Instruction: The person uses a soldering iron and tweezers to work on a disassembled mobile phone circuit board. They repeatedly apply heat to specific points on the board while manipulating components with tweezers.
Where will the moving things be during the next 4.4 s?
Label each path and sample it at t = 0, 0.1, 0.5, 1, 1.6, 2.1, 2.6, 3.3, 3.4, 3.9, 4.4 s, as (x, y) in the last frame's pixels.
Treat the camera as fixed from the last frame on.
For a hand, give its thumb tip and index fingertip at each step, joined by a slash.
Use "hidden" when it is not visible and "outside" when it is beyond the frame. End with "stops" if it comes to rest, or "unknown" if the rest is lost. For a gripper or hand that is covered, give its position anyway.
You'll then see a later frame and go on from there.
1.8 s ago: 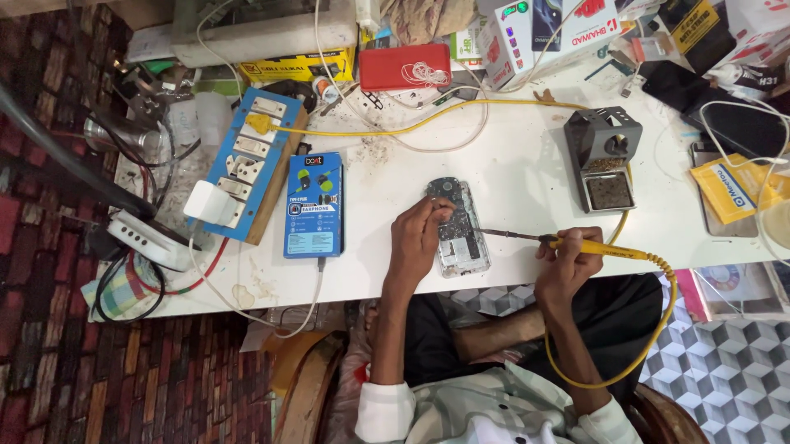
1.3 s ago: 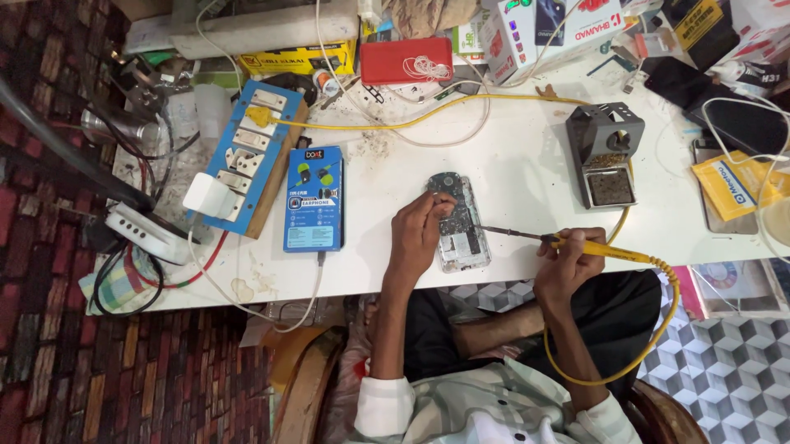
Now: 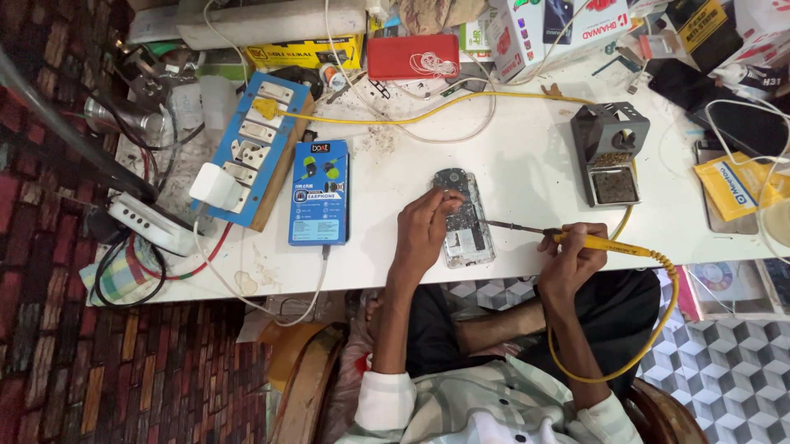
yellow soldering iron: (565, 236) (564, 235) (567, 238) (566, 237) (567, 236) (567, 237) (565, 237) (571, 235) (571, 235) (580, 228) (581, 224)
right hand: (580, 225)/(566, 231) (580, 226)/(566, 231) (586, 229)/(571, 232) (585, 230)/(571, 233) (588, 227)/(574, 231) (590, 227)/(575, 231) (587, 229)/(571, 234) (593, 224)/(578, 231) (593, 224)/(577, 231) (608, 217)/(593, 226) (607, 210)/(592, 231)

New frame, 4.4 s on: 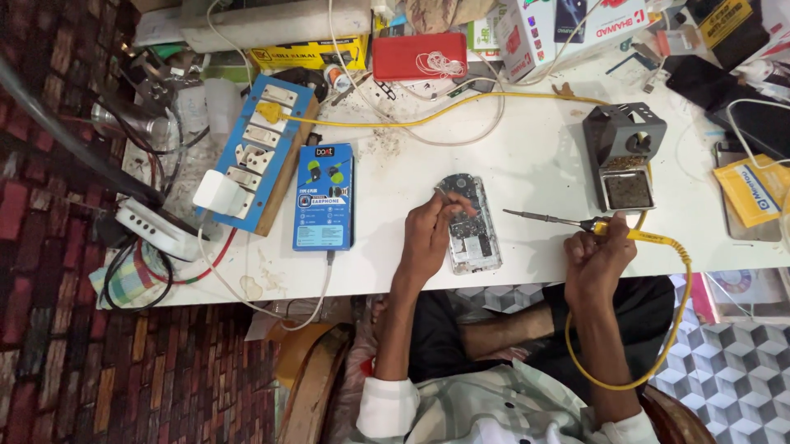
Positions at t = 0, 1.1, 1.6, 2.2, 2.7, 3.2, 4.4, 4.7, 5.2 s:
yellow soldering iron: (594, 227) (574, 244) (576, 239) (575, 240) (573, 239) (573, 238) (579, 240) (576, 241) (574, 244)
metal tweezers: (444, 196) hidden hidden hidden (428, 189) (413, 185) (423, 197) stops
left hand: (452, 201)/(466, 202) (448, 200)/(457, 197) (447, 200)/(458, 198) (445, 203)/(453, 199) (441, 193)/(455, 189) (427, 187)/(441, 187) (432, 197)/(445, 199) stops
right hand: (621, 213)/(605, 235) (595, 230)/(582, 241) (596, 226)/(584, 236) (595, 227)/(583, 236) (590, 226)/(580, 235) (589, 227)/(578, 235) (602, 229)/(588, 238) (598, 228)/(584, 236) (592, 231)/(581, 238)

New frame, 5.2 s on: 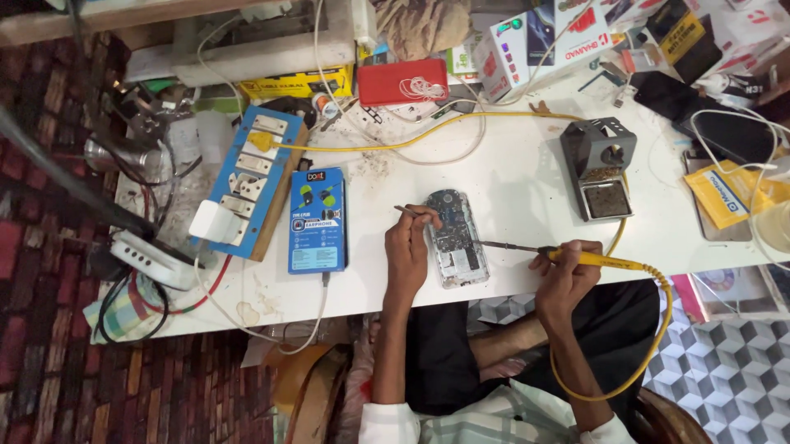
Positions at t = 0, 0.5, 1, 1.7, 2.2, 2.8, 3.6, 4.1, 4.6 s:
yellow soldering iron: (559, 254) (555, 250) (561, 237) (555, 243) (554, 242) (553, 241) (563, 256) stops
right hand: (576, 241)/(566, 248) (565, 240)/(558, 245) (582, 224)/(569, 235) (570, 230)/(560, 240) (567, 231)/(556, 239) (568, 229)/(556, 239) (583, 246)/(570, 254) (577, 245)/(567, 251) (577, 243)/(566, 246)

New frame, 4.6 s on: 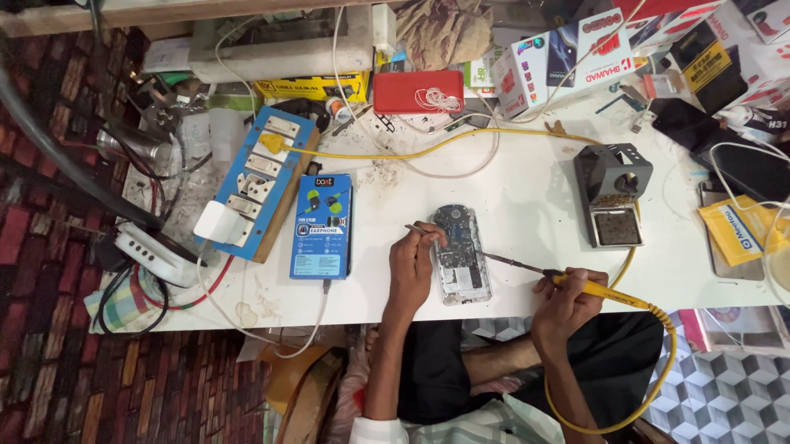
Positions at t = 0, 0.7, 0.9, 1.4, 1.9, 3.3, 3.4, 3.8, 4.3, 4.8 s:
yellow soldering iron: (563, 279) (563, 277) (565, 280) (562, 280) (550, 278) (573, 274) (572, 276) (572, 275) (579, 265) (574, 275)
right hand: (581, 271)/(570, 273) (578, 269)/(567, 273) (583, 271)/(569, 276) (575, 272)/(568, 275) (553, 266)/(552, 277) (597, 268)/(588, 270) (597, 271)/(588, 271) (596, 270)/(586, 272) (609, 258)/(596, 258) (601, 258)/(590, 269)

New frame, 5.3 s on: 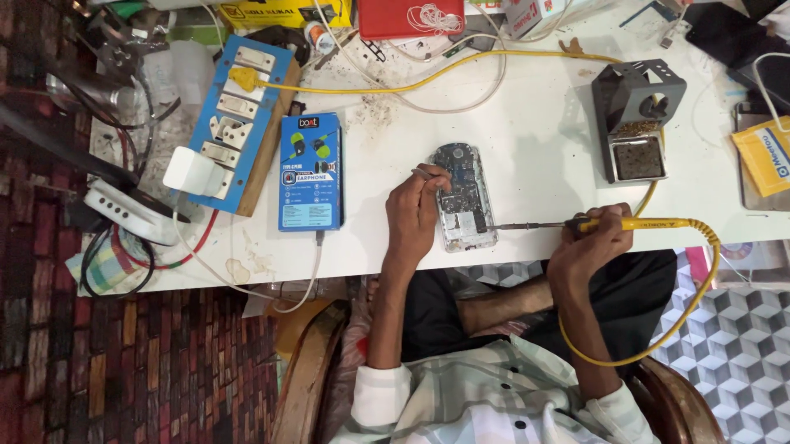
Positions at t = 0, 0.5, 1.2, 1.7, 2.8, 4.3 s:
right hand: (618, 214)/(604, 216) (608, 209)/(592, 219) (610, 210)/(590, 218) (612, 204)/(598, 209) (601, 207)/(590, 212) (597, 207)/(584, 211)

